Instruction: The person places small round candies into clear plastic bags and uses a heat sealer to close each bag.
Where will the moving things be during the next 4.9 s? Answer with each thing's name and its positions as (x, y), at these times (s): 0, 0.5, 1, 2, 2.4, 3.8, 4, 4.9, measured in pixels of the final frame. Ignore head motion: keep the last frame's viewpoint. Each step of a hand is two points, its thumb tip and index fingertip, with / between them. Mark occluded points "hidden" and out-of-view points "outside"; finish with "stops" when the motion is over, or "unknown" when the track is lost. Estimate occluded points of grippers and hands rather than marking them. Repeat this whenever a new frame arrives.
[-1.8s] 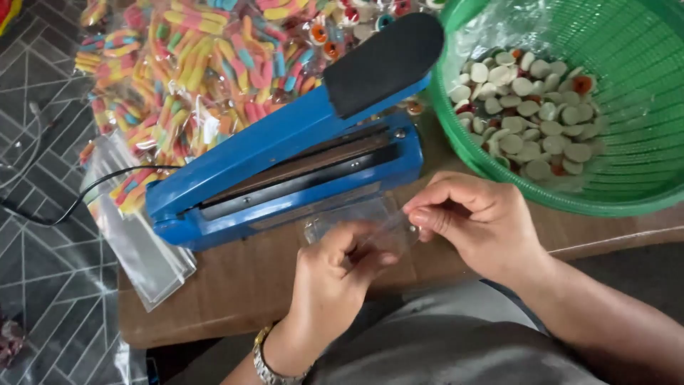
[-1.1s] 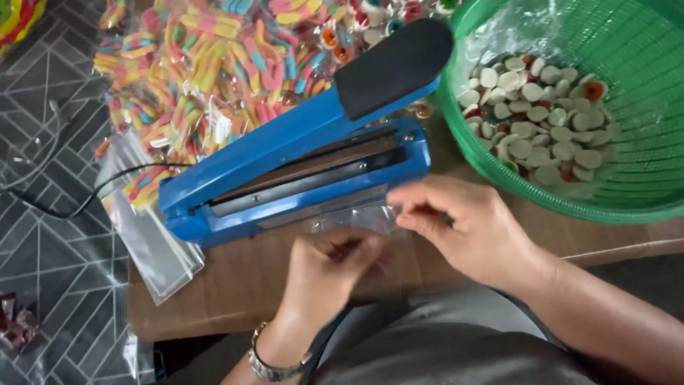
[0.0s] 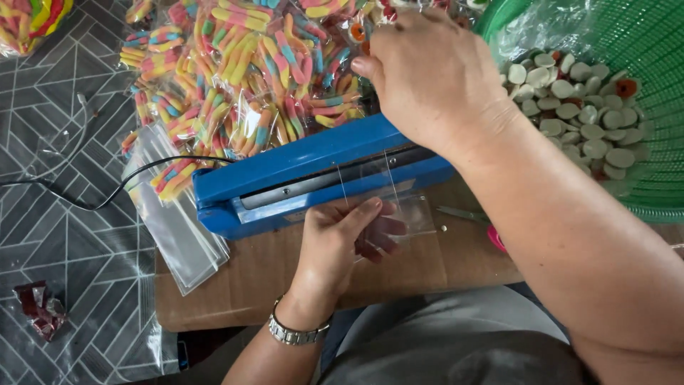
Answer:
small clear plastic bag: (370, 197) (370, 199) (371, 196) (371, 194) (370, 193) (357, 191) (353, 195) (386, 175)
blue heat sealer lever with black grip: (337, 150) (334, 155) (334, 157) (335, 155) (334, 153) (348, 118) stops
left hand: (375, 199)/(396, 213) (377, 198)/(398, 211) (390, 203)/(405, 207) (385, 201)/(402, 205) (385, 201)/(399, 204) (373, 194)/(393, 221) (373, 196)/(386, 226) (401, 203)/(384, 142)
right hand: (361, 59)/(386, 58) (365, 80)/(382, 73) (373, 88)/(380, 86) (367, 94)/(386, 102) (368, 94)/(387, 106) (358, 237)/(348, 156) (345, 239)/(330, 159) (427, 201)/(414, 171)

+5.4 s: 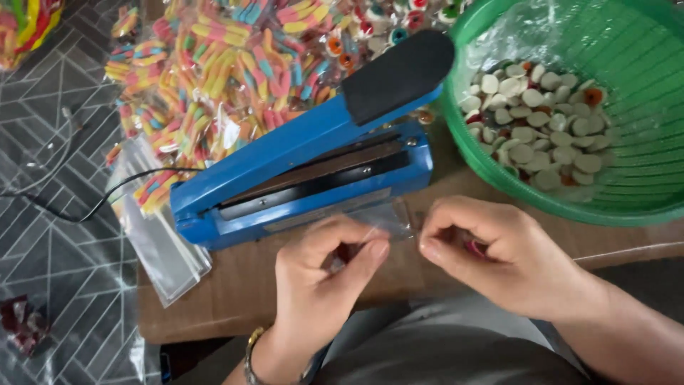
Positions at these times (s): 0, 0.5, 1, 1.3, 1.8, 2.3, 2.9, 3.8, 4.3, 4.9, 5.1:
small clear plastic bag: (383, 227) (422, 269) (444, 279) (453, 248) (469, 171) (472, 190) (474, 205) (468, 181) (471, 181) (490, 192) (483, 187)
red eyeball candy: hidden hidden hidden hidden hidden (514, 122) (474, 154) (464, 173) (458, 184) (476, 184) (472, 179)
left hand: (386, 244)/(385, 241) (416, 272)/(420, 273) (449, 275)/(449, 273) (444, 236)/(446, 236) (463, 143)/(468, 148) (470, 161)/(479, 162) (477, 173)/(480, 162) (471, 181)/(456, 143) (495, 195)/(445, 135) (489, 198)/(477, 172) (480, 192)/(479, 168)
right hand: (424, 244)/(429, 253) (449, 258)/(448, 252) (461, 272)/(472, 257) (613, 84)/(603, 78) (489, 125)/(492, 125) (532, 127)/(498, 117) (484, 156)/(482, 148) (460, 204)/(465, 153) (477, 194)/(466, 176) (606, 97)/(599, 98) (596, 99)/(594, 98)

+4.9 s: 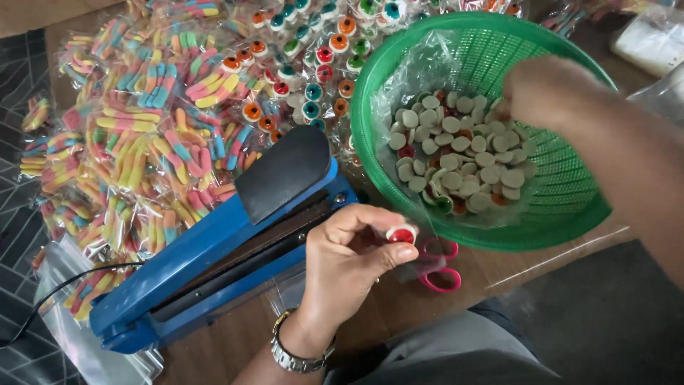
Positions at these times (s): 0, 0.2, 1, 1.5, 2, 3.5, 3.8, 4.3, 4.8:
small clear plastic bag: (415, 242) (408, 238) (409, 239) (400, 245) (397, 241) (406, 236) (381, 220) (378, 223) (383, 228)
red eyeball candy: (401, 235) (396, 231) (398, 229) (389, 230) hidden (403, 241) (381, 218) hidden hidden
orange eyeball candy: hidden hidden (423, 181) (397, 215) (393, 222) (391, 220) (370, 199) stops
left hand: (415, 249)/(400, 222) (406, 243)/(402, 218) (412, 245)/(405, 209) (403, 239)/(397, 212) (402, 237)/(391, 197) (396, 232)/(400, 218) (375, 213)/(376, 200) (378, 215)/(374, 185) (383, 218)/(380, 190)
right hand: (514, 112)/(510, 112) (508, 113)/(507, 111) (435, 189)/(421, 178) (408, 229)/(395, 212) (395, 233)/(390, 222) (394, 215)/(380, 211) (440, 145)/(415, 127) (425, 159)/(407, 153) (423, 170)/(420, 169)

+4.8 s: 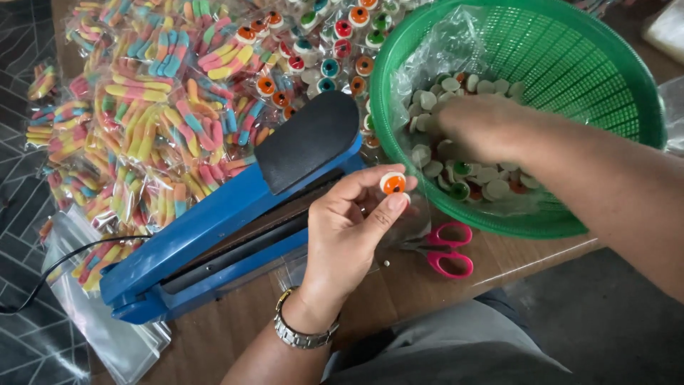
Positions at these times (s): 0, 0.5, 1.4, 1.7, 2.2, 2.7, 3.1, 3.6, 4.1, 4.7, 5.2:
small clear plastic bag: (404, 210) (405, 211) (412, 220) (409, 223) (411, 223) (431, 218) (414, 224) (421, 235) (421, 240) (437, 232) (426, 242)
red eyeball candy: hidden hidden hidden hidden (402, 240) (421, 221) (416, 233) (411, 248) (413, 263) (416, 265) (419, 266)
orange eyeball candy: (393, 184) (397, 189) (402, 200) (397, 204) (406, 205) (415, 205) (399, 201) (406, 215) (409, 218) (427, 221) (426, 239)
red eyeball candy: hidden hidden (402, 181) (403, 188) (404, 195) (418, 180) (412, 186) (416, 195) (423, 197) (441, 193) (416, 200)
left hand: (405, 200)/(403, 171) (409, 204)/(406, 173) (414, 214)/(406, 178) (410, 212)/(410, 190) (414, 216)/(401, 165) (430, 230)/(422, 217) (413, 213)/(417, 219) (424, 230)/(416, 237) (433, 243)/(408, 204) (438, 252)/(442, 225) (424, 220)/(426, 229)
right hand: (441, 155)/(438, 154) (447, 159)/(443, 148) (415, 183)/(402, 167) (408, 201)/(405, 187) (405, 209)/(387, 193) (429, 195)/(415, 174) (411, 204)/(408, 191) (415, 210)/(410, 202) (420, 209)/(413, 203) (446, 210)/(425, 196) (418, 200)/(408, 193)

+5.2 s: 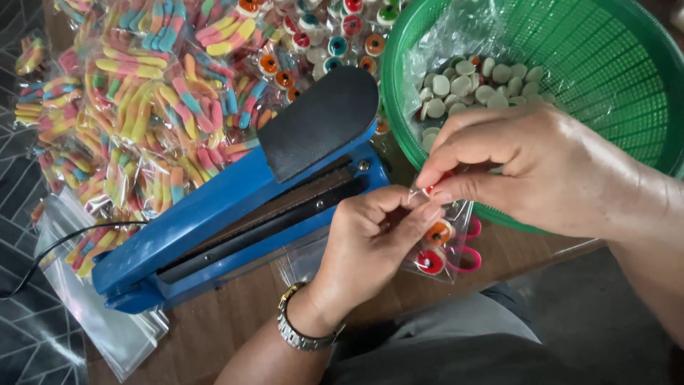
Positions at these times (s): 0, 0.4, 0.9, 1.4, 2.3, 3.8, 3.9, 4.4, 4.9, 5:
small clear plastic bag: (438, 235) (451, 230) (439, 227) (439, 224) (312, 299) (278, 248) stops
blue heat sealer lever with black grip: (239, 183) (239, 183) (239, 183) (239, 183) (239, 183) (251, 199) (255, 201) stops
red eyeball candy: (430, 261) (441, 258) (431, 253) (394, 278) (321, 329) (293, 271) stops
orange eyeball candy: (438, 232) (447, 226) (437, 220) (439, 225) (317, 309) (282, 249) stops
red eyeball candy: (430, 190) (442, 178) (439, 196) (439, 207) (313, 292) (268, 228) stops
left hand: (437, 212)/(438, 222) (451, 237)/(455, 203) (448, 231)/(443, 193) (453, 240)/(446, 210) (279, 319)/(300, 290) (286, 266)/(303, 253) (287, 264)/(305, 252) (289, 263)/(306, 253) (288, 266)/(312, 258) (288, 266)/(310, 259)
right hand: (432, 190)/(421, 183) (451, 190)/(448, 171) (451, 212)/(435, 195) (448, 200)/(441, 198) (332, 264)/(329, 241) (243, 125)/(269, 106) (252, 125)/(272, 108) (266, 135)/(286, 125) (266, 144)/(295, 149) (264, 142)/(293, 149)

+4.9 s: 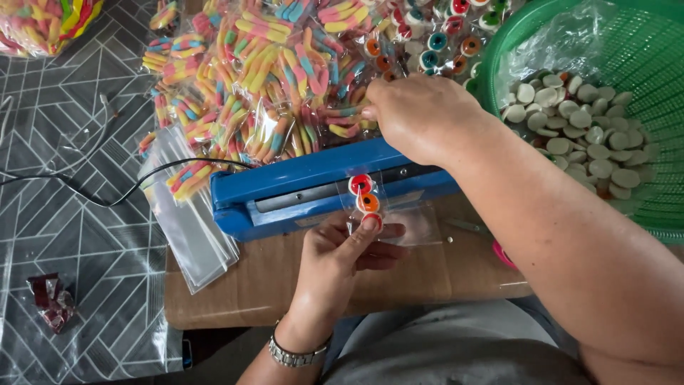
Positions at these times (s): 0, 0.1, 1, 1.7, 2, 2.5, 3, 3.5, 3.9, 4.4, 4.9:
small clear plastic bag: (366, 201) (363, 202) (365, 201) (362, 198) (363, 201) (360, 197) (356, 198) (361, 196) (385, 193) (423, 239) (419, 251)
blue heat sealer lever with black grip: (344, 165) (342, 166) (342, 165) (341, 159) (348, 151) (362, 130) stops
red eyeball candy: (372, 221) (370, 224) (371, 223) (369, 219) (371, 225) (368, 221) (370, 222) (372, 224) (380, 238) (390, 258) (400, 279)
orange eyeball candy: (369, 203) (367, 205) (368, 203) (365, 200) (367, 205) (364, 203) (365, 203) (364, 202) (390, 209) (402, 235) (415, 262)
red eyeball candy: (360, 184) (359, 187) (359, 185) (357, 181) (359, 186) (358, 184) (358, 185) (358, 185) (385, 188) (424, 241) (426, 238)
left hand: (372, 216)/(387, 219) (372, 216)/(385, 219) (374, 216)/(383, 215) (370, 217)/(378, 210) (373, 219)/(382, 216) (372, 218)/(380, 210) (374, 218)/(381, 214) (369, 207)/(378, 205) (401, 229)/(397, 201) (421, 274)/(417, 260) (423, 279)/(413, 271)
right hand: (369, 112)/(389, 123) (368, 109)/(387, 122) (372, 108)/(390, 120) (376, 99)/(380, 113) (358, 103)/(395, 108) (364, 239)/(364, 166) (341, 234)/(330, 172) (434, 195)/(425, 181) (433, 203)/(413, 178) (418, 258)/(417, 215) (423, 258)/(415, 209)

